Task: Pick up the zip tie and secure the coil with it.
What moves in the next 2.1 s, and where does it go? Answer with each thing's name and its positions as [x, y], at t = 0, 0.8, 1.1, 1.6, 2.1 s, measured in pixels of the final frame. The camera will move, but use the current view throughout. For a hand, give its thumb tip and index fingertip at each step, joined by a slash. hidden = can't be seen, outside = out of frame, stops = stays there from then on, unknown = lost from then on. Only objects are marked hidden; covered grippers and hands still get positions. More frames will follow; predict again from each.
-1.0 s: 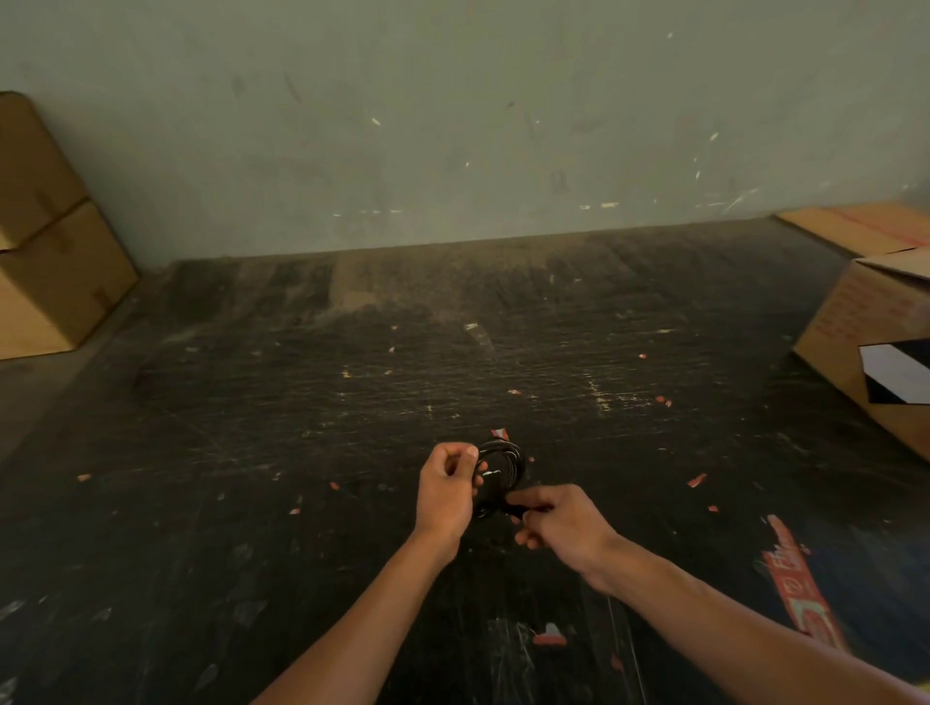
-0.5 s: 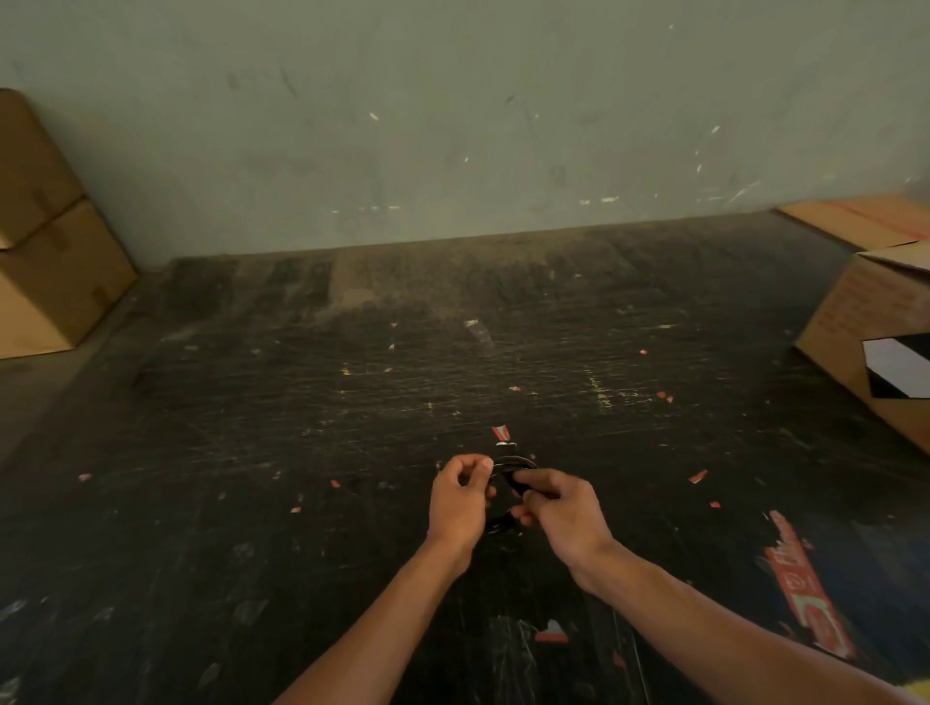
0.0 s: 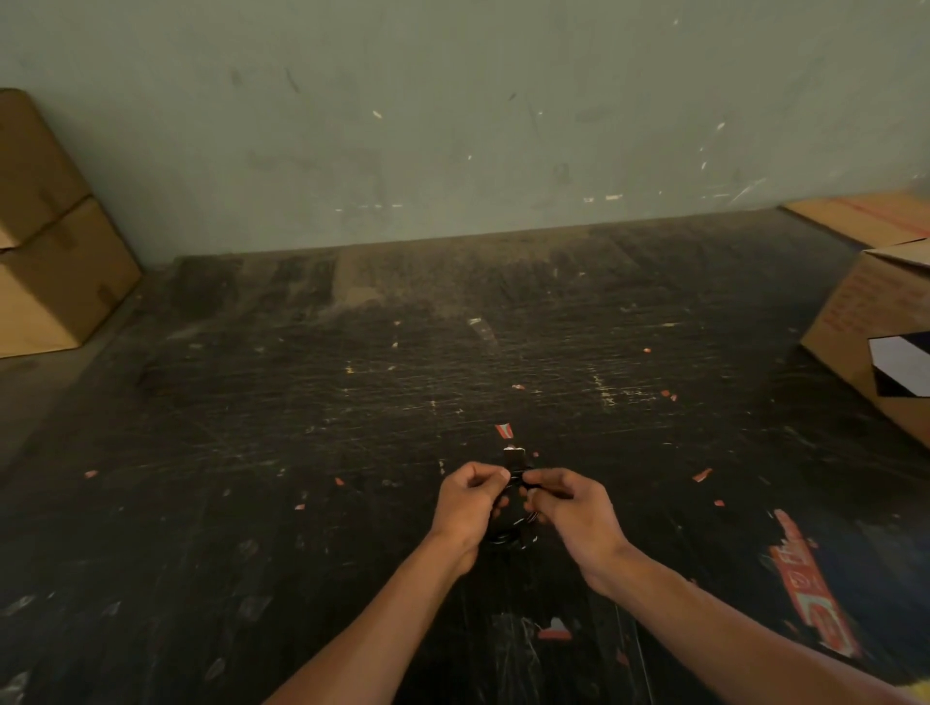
coiled black cable: [510, 510] [518, 520] [520, 535] [526, 500] [510, 484]
left hand: [504, 475]/[510, 470] [518, 493]/[526, 483] [517, 497]/[515, 485] [519, 493]/[514, 470] [482, 484]/[474, 462]
right hand: [532, 495]/[523, 475] [535, 482]/[528, 481] [534, 488]/[530, 476] [557, 466]/[549, 464] [551, 475]/[539, 462]

